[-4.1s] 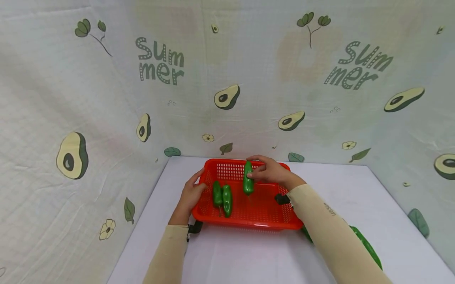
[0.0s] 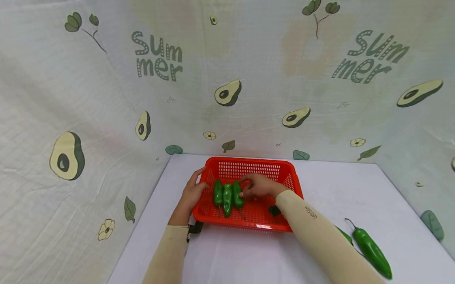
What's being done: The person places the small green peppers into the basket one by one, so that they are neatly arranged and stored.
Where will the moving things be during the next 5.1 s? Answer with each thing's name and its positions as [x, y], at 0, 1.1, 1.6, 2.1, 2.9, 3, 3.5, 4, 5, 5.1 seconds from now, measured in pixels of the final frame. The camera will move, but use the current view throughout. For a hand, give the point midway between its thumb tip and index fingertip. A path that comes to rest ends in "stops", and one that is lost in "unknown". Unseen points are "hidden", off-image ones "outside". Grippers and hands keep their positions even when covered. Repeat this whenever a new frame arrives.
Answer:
right hand: [240, 192] [240, 191] [245, 187] [268, 181] [328, 208] [335, 213] [363, 239] [368, 245] stops

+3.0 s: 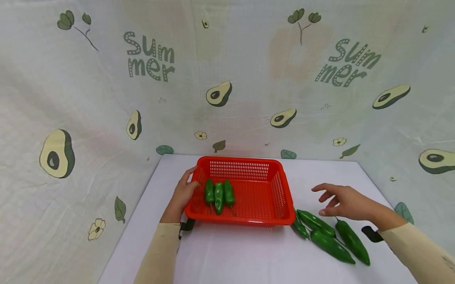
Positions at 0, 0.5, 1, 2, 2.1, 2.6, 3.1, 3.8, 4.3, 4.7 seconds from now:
green pepper: [353, 241] [353, 241] [354, 243] [353, 243] [353, 243] [353, 240] [350, 230] [333, 210] [316, 198] [299, 186]
right hand: [319, 206] [344, 230] [349, 235] [348, 235] [348, 236] [348, 234] [346, 222] [333, 203] [316, 189] [300, 178]

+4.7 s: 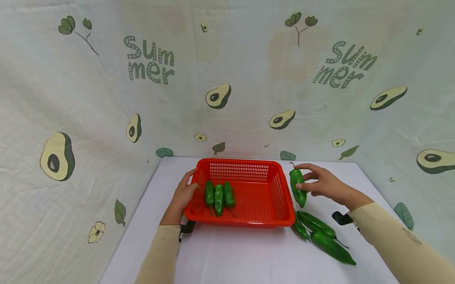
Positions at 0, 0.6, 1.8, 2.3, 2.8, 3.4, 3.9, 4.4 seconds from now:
green pepper: [298, 187] [271, 178] [232, 181] [230, 182] [231, 187] [233, 192] [233, 194] [236, 198]
right hand: [299, 179] [270, 170] [231, 173] [229, 175] [229, 181] [231, 187] [233, 188] [235, 192]

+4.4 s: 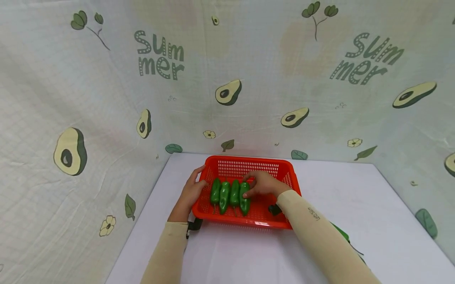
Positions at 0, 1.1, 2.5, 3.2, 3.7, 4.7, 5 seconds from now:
right hand: [244, 191] [245, 192] [245, 190] [246, 191] [266, 182] [325, 221] [328, 225]

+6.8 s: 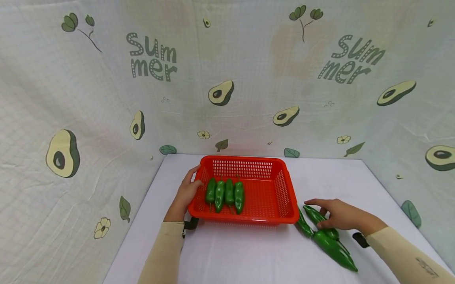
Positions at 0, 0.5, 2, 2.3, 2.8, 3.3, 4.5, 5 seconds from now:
green pepper: [321, 222] [320, 222] [322, 206] [320, 198] [305, 182] [281, 173] [233, 173] [232, 178]
right hand: [315, 220] [314, 219] [318, 199] [317, 189] [306, 171] [282, 162] [234, 165] [231, 171]

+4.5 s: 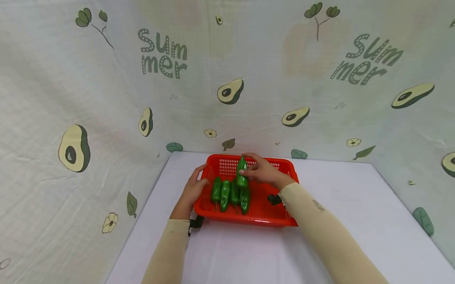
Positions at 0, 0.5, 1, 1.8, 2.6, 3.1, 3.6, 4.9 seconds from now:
green pepper: [242, 174] [240, 179] [239, 181] [243, 184] [244, 186] [244, 187] [245, 189] [245, 192]
right hand: [242, 165] [239, 171] [238, 173] [240, 177] [242, 178] [243, 179] [243, 181] [244, 184]

